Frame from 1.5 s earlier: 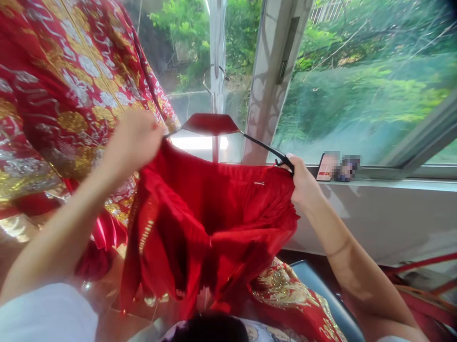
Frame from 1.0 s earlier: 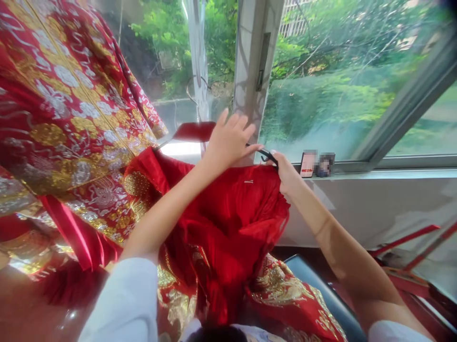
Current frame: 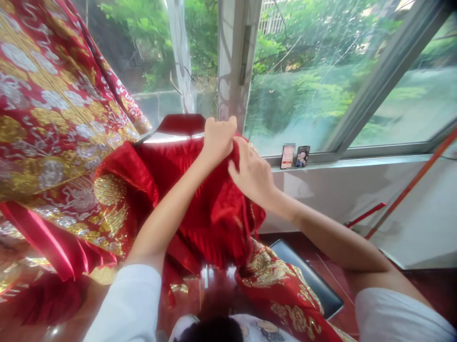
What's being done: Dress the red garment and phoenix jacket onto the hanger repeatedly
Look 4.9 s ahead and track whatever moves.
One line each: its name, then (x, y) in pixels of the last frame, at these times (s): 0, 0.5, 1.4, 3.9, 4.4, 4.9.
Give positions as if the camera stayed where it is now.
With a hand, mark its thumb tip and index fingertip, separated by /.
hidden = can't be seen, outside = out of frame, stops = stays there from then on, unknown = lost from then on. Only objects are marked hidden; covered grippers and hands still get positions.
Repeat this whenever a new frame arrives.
red pleated garment with gold embroidery: (196, 209) (195, 214) (209, 194) (194, 206) (204, 205) (198, 205)
dark red hanger with metal hook: (182, 124) (176, 125) (172, 123) (185, 126) stops
left hand: (229, 132)/(233, 131) (221, 135)/(232, 136) (218, 131)/(212, 130) (139, 138)/(145, 151) (141, 152)/(138, 156) unknown
right hand: (230, 161)/(229, 142) (252, 150)/(252, 134) (253, 98)/(245, 98) (225, 130)/(244, 142) (240, 134)/(248, 145) (220, 140)/(219, 140)

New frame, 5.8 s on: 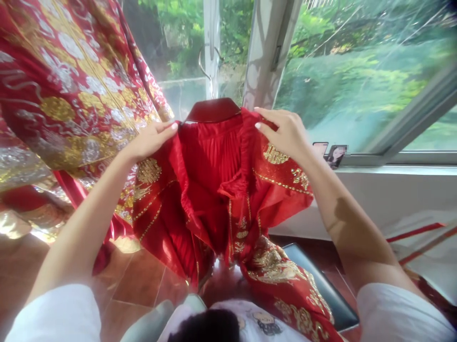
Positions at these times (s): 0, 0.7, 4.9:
dark red hanger with metal hook: (213, 110) (194, 112) (215, 112)
left hand: (180, 127)/(166, 142) (238, 119)/(237, 115) unknown
right hand: (254, 128)/(251, 112) (274, 117)/(269, 124) (262, 121)/(258, 127)

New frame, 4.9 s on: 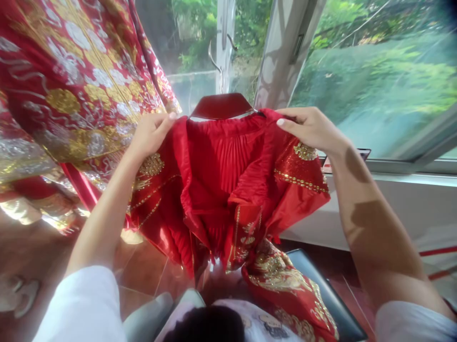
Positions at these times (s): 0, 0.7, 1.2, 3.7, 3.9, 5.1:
red pleated garment with gold embroidery: (225, 190) (222, 189) (225, 189) (226, 187) (215, 194) (232, 187)
dark red hanger with metal hook: (222, 106) (218, 108) (214, 106) (210, 106) (209, 106) (203, 104)
right hand: (274, 118)/(269, 125) (263, 141)/(268, 122) (259, 188)/(258, 192) unknown

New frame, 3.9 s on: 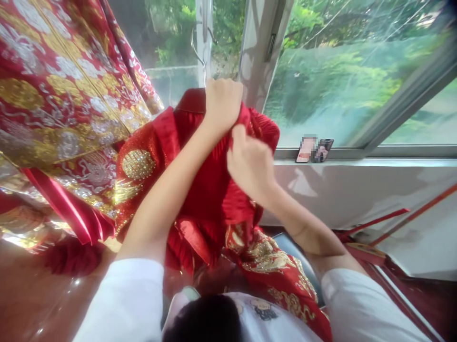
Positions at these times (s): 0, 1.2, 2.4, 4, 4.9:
red pleated garment with gold embroidery: (207, 190) (222, 183) (215, 185) (209, 185) (212, 179)
dark red hanger with metal hook: (195, 102) (189, 100) (189, 100) (203, 103) (208, 103)
right hand: (237, 146)/(233, 134) (359, 94)/(337, 115) (288, 140)/(300, 156) (269, 116)/(276, 131) (223, 205)/(226, 215)

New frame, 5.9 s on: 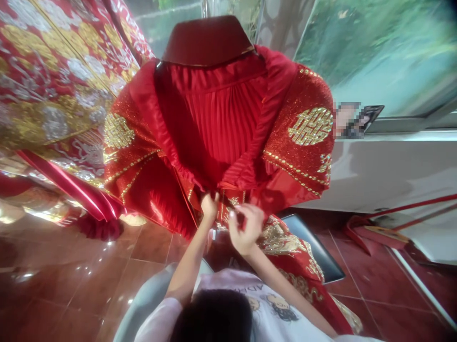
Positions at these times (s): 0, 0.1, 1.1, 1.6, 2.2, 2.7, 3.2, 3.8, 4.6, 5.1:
red pleated garment with gold embroidery: (218, 157) (218, 153) (220, 152) (217, 154) (222, 153) (218, 158) (201, 165) (220, 157) stops
left hand: (216, 194)/(216, 196) (215, 198)/(216, 200) (215, 220)/(215, 222) unknown
right hand: (233, 211)/(235, 204) (224, 211)/(224, 206) (217, 199)/(219, 206) (205, 191)/(203, 191) (213, 214)/(214, 223) (238, 186)/(239, 180) (226, 207)/(228, 217) (208, 211)/(208, 213) (201, 216)/(203, 222) (200, 216)/(199, 221)

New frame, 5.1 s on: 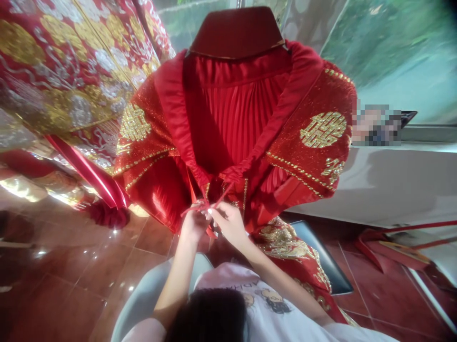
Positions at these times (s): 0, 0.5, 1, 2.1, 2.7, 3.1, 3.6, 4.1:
red pleated garment with gold embroidery: (232, 152) (237, 152) (235, 156) (228, 168) (226, 168) (224, 176) (228, 170) (227, 170)
right hand: (210, 210)/(208, 215) (213, 208)/(210, 211) (268, 176)/(268, 179) (245, 141)/(249, 140) (263, 148)/(271, 131) (229, 110)/(240, 58) (231, 132)/(225, 92) (264, 117)/(259, 82)

